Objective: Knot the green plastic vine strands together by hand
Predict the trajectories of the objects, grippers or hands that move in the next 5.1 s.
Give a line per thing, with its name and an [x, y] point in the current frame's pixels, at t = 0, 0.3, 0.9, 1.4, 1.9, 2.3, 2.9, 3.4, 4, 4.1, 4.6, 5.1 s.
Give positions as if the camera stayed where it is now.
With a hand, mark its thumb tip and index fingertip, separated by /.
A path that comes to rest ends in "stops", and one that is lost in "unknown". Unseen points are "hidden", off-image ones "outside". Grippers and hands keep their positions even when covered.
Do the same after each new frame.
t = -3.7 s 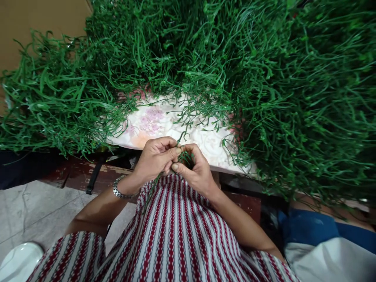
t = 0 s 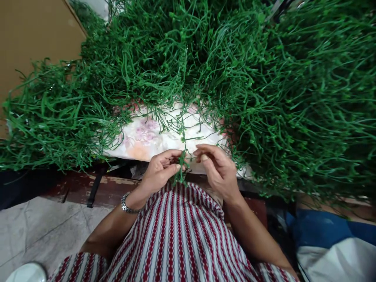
green plastic vine strands: [183, 161] [186, 162] [191, 164] [189, 173] [195, 171] [195, 171] [191, 172] [184, 168] [187, 173] [186, 172] [181, 176] [179, 176]
left hand: [183, 166]/[186, 156] [181, 166]/[190, 158] [189, 162]/[189, 163] [187, 166]/[189, 165] [192, 167]/[189, 171] [193, 166]/[194, 169] [181, 181]/[176, 189] [193, 158]/[188, 160] [190, 158]/[188, 161] [191, 162]/[190, 162] [184, 156]/[181, 159] [180, 151]/[176, 156]
right hand: [202, 158]/[196, 145] [194, 157]/[188, 155] [193, 165]/[194, 161] [200, 168]/[197, 167] [204, 172]/[205, 178] [198, 176]/[198, 173] [194, 188]/[199, 195] [188, 168]/[188, 162] [193, 165]/[191, 168] [191, 165]/[192, 170] [188, 168]/[188, 175] [183, 170]/[189, 180]

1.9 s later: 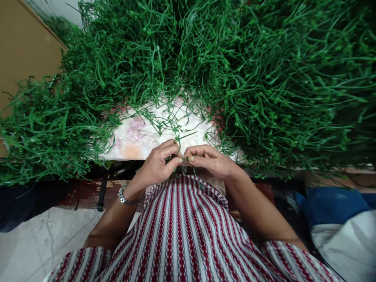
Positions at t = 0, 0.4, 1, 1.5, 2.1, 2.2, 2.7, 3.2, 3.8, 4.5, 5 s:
green plastic vine strands: [182, 161] [182, 161] [179, 163] [171, 159] [175, 164] [175, 163] [168, 167] [166, 168] [172, 159] [174, 147] [170, 142]
left hand: [180, 158]/[177, 162] [180, 156]/[182, 159] [170, 172]/[165, 180] [176, 148]/[173, 151] [174, 149]/[174, 152] [176, 152]/[176, 153] [167, 147]/[166, 151] [163, 143]/[160, 149] [163, 139]/[161, 145] [166, 121]/[164, 124] [157, 120]/[154, 125]
right hand: [186, 160]/[191, 166] [184, 165]/[186, 163] [182, 177]/[189, 184] [174, 159]/[176, 153] [180, 156]/[179, 159] [179, 156]/[181, 161] [174, 159]/[176, 166] [170, 161]/[178, 170] [187, 149]/[184, 153] [187, 137]/[183, 137] [226, 124]/[221, 127]

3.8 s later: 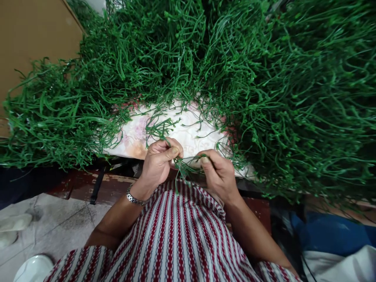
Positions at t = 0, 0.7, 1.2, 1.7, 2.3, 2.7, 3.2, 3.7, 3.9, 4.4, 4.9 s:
green plastic vine strands: [183, 167] [185, 154] [182, 148] [184, 149] [181, 147] [181, 149] [177, 149] [179, 147] [178, 147] [177, 142] [178, 149]
left hand: [179, 146]/[174, 152] [182, 127]/[179, 130] [173, 124]/[168, 129] [175, 124]/[172, 129] [164, 122]/[162, 127] [173, 124]/[169, 129] [175, 125]/[172, 132] [169, 126]/[165, 130] [167, 125]/[163, 128] [177, 128]/[173, 133] [177, 129]/[174, 135]
right hand: [200, 159]/[195, 162] [202, 146]/[196, 145] [250, 142]/[244, 143] [305, 96]/[335, 61] [200, 144]/[205, 153] [194, 150]/[191, 143] [181, 152]/[176, 145] [196, 146]/[196, 145] [194, 149]/[192, 146] [176, 139]/[181, 139] [181, 141]/[181, 145]

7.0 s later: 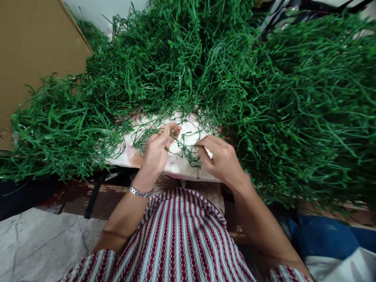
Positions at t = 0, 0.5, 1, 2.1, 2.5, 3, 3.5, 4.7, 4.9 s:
green plastic vine strands: [187, 150] [190, 142] [186, 153] [171, 154] [177, 155] [183, 152] [183, 150] [179, 152] [181, 155]
left hand: [168, 129]/[175, 129] [177, 154]/[180, 156] [172, 156]/[183, 142] [163, 150]/[164, 150] [175, 151]/[176, 153] [179, 157]/[182, 161] [181, 154]/[179, 160] [181, 151]/[177, 157] [183, 153]/[179, 156]
right hand: [196, 147]/[193, 148] [201, 134]/[197, 135] [192, 143]/[187, 146] [314, 114]/[323, 89] [181, 159]/[178, 158] [188, 158]/[183, 158] [186, 159]/[183, 156] [184, 158]/[183, 158] [187, 159]/[185, 160]

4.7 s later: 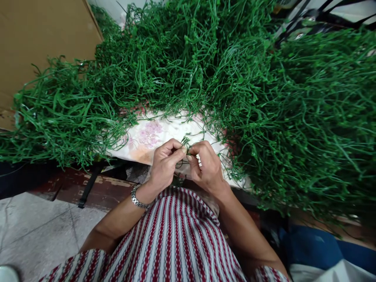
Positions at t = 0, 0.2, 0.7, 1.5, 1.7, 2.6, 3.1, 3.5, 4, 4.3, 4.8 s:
green plastic vine strands: [186, 150] [187, 153] [183, 156] [186, 155] [184, 157] [170, 168] [179, 162] [181, 159] [162, 170] [177, 159] [183, 155]
left hand: [187, 149]/[183, 154] [189, 152]/[185, 155] [185, 152]/[178, 158] [186, 151]/[182, 157] [184, 153]/[181, 158] [167, 159]/[168, 163] [178, 159]/[178, 160] [184, 152]/[182, 155] [167, 162]/[165, 162] [177, 142]/[172, 140] [184, 149]/[183, 149]
right hand: [190, 156]/[189, 157] [192, 158]/[191, 159] [188, 161]/[188, 167] [198, 156]/[194, 148] [189, 158]/[191, 149] [199, 161]/[197, 163] [199, 158]/[191, 157] [189, 157]/[187, 155] [230, 171]/[227, 176] outside [211, 151]/[205, 146]

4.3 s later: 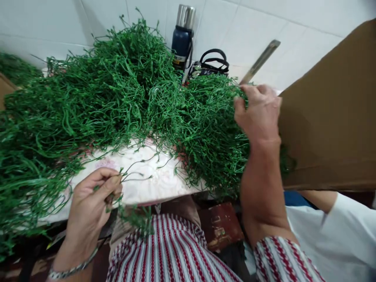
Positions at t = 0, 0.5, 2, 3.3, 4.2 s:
green plastic vine strands: [126, 192] [131, 186] [134, 183] [133, 179] [133, 178]
left hand: [121, 175]/[117, 174] [130, 179]/[130, 179] [136, 179]/[133, 180] [128, 175]/[129, 176] [127, 171]/[133, 169]
right hand: [238, 96]/[236, 93] [152, 173]/[145, 171] [143, 180]/[138, 177] [160, 163]/[157, 165] [140, 176]/[140, 177]

